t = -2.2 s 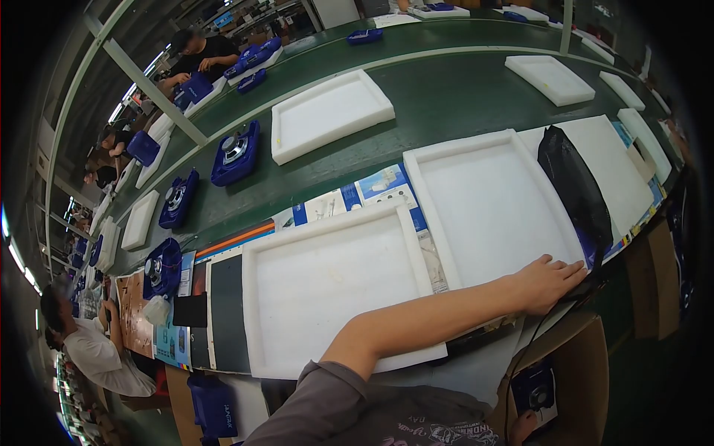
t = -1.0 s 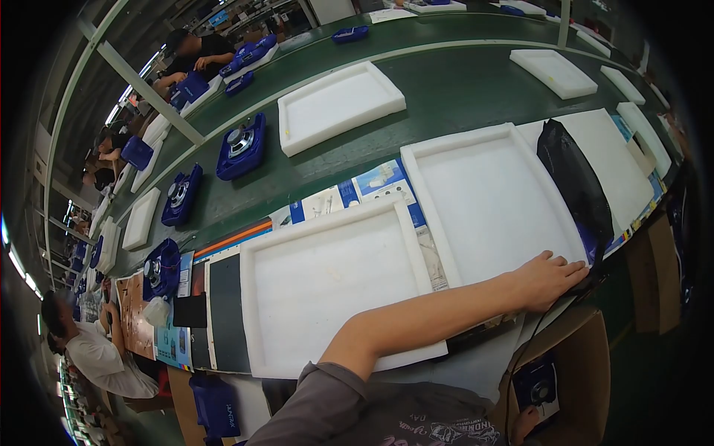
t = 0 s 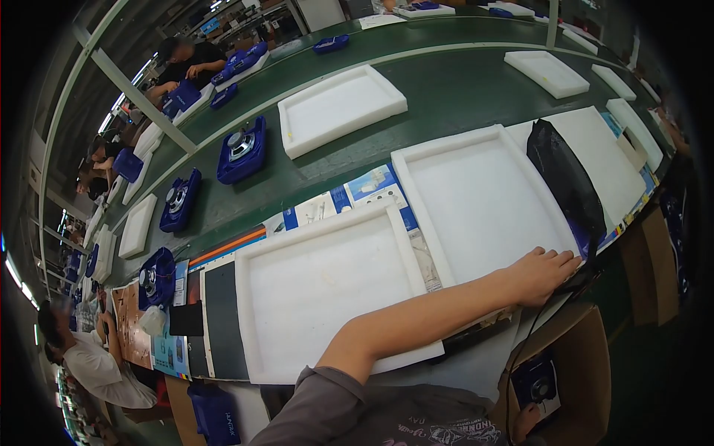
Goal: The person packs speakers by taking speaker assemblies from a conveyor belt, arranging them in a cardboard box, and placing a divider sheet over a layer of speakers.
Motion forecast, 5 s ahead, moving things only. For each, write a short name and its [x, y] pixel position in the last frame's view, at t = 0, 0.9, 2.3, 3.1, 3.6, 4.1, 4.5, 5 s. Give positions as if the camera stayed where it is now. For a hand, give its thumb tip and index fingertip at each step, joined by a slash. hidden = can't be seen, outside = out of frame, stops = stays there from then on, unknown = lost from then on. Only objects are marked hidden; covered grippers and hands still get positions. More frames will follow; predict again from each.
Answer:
blue speaker assembly: [241, 149] [247, 145] [615, 341] [546, 429] [531, 433] stops
left hand: [548, 284]/[575, 257] [272, 163]/[259, 149] [563, 347]/[571, 346] [516, 271]/[522, 249] [504, 265]/[518, 243] [499, 266]/[516, 244] [491, 265]/[507, 242] [483, 266]/[499, 243]
right hand: [532, 403]/[528, 409] [521, 403]/[528, 405] [556, 408]/[575, 393] [536, 441]/[541, 440] [523, 439]/[522, 439] [517, 429]/[524, 425] [510, 434]/[522, 426] [506, 436]/[518, 426]

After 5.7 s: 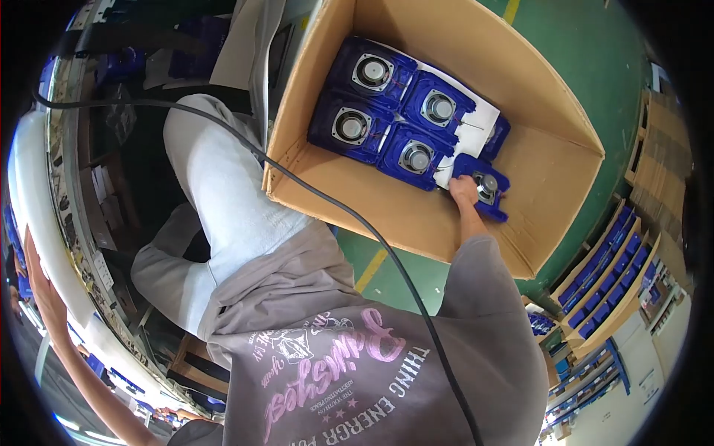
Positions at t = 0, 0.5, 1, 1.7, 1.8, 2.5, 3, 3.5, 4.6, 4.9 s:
blue speaker assembly: [482, 186] [476, 175] [468, 180] stops
left hand: [55, 257]/[36, 229] [48, 258]/[32, 231] [52, 260]/[32, 231] [50, 259]/[32, 231] [51, 261]/[32, 235] [42, 247]/[32, 218] [41, 305]/[37, 293] [60, 309]/[59, 312] unknown
right hand: [453, 180]/[461, 178] [444, 185]/[449, 184] [429, 192]/[447, 185] [427, 195]/[437, 184] [428, 194]/[436, 186] [324, 203]/[331, 201] [320, 192]/[333, 193] [337, 185]/[338, 187] [85, 279]/[74, 243] unknown

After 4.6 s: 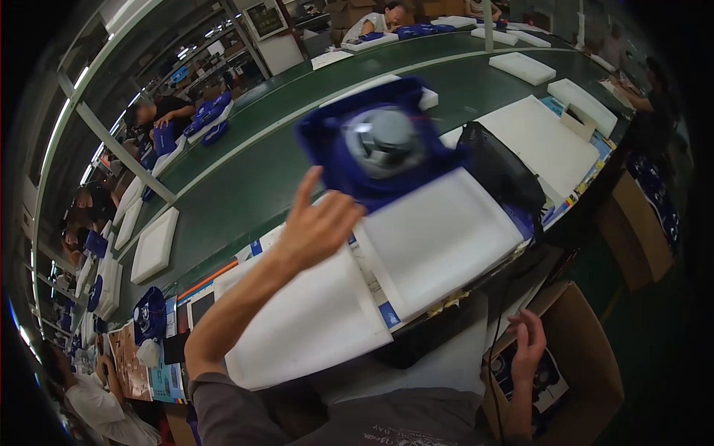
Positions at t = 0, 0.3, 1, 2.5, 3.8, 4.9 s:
blue speaker assembly: [382, 143] [596, 273] [577, 404] [567, 392] [567, 360] hidden
white divider sheet: hidden hidden hidden hidden [495, 329] [571, 384]
left hand: [349, 213]/[354, 210] [531, 319]/[532, 314] [528, 334]/[541, 332] [385, 251]/[392, 233] [400, 273]/[406, 264] [400, 273]/[404, 262]
right hand: [523, 323]/[522, 310] [592, 344]/[573, 319] [566, 426]/[558, 426] [537, 400]/[538, 399] [512, 298]/[518, 298] [536, 413]/[534, 411]

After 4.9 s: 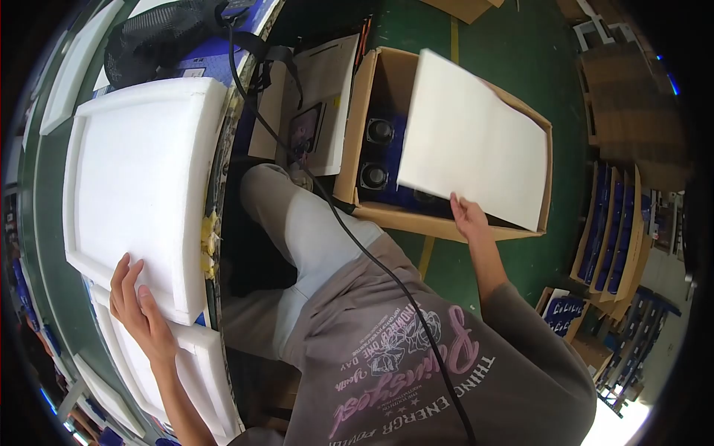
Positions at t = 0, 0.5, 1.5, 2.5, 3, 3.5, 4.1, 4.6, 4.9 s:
white divider sheet: [474, 143] [449, 151] [432, 154] [412, 153] [412, 153] [412, 153] [412, 153] [412, 153] [420, 154]
left hand: [141, 288]/[139, 264] [140, 288]/[138, 264] [140, 284]/[139, 264] [139, 285]/[140, 266] [149, 303]/[144, 295] [141, 302]/[142, 296] [141, 299]/[141, 295] [149, 299]/[140, 285] [141, 286]/[145, 278]
right hand: [462, 197]/[458, 196] [458, 189]/[454, 189] [374, 177]/[376, 160] [372, 189]/[371, 188] [319, 187]/[314, 172] [271, 151]/[266, 139] [284, 126]/[282, 115] [336, 134]/[335, 125] [358, 172]/[361, 165]

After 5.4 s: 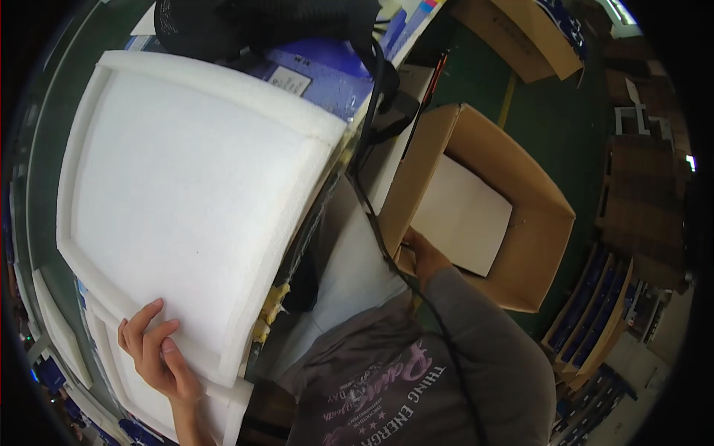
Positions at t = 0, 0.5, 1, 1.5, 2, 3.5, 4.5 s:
white foam tray: [190, 206] [190, 206] [190, 206] [190, 206] [190, 206] [190, 206] [135, 200]
left hand: [166, 342]/[173, 330] [165, 343]/[168, 333] [167, 354]/[170, 344] [170, 357]/[175, 355] [172, 359]/[179, 357] [142, 344]/[131, 308] [178, 416]/[154, 421]
right hand: [383, 227]/[387, 220] [374, 231]/[378, 224] [393, 229]/[393, 221] [449, 275]/[445, 274] [454, 271]/[448, 272] [456, 266]/[451, 268] [456, 264]/[452, 266]

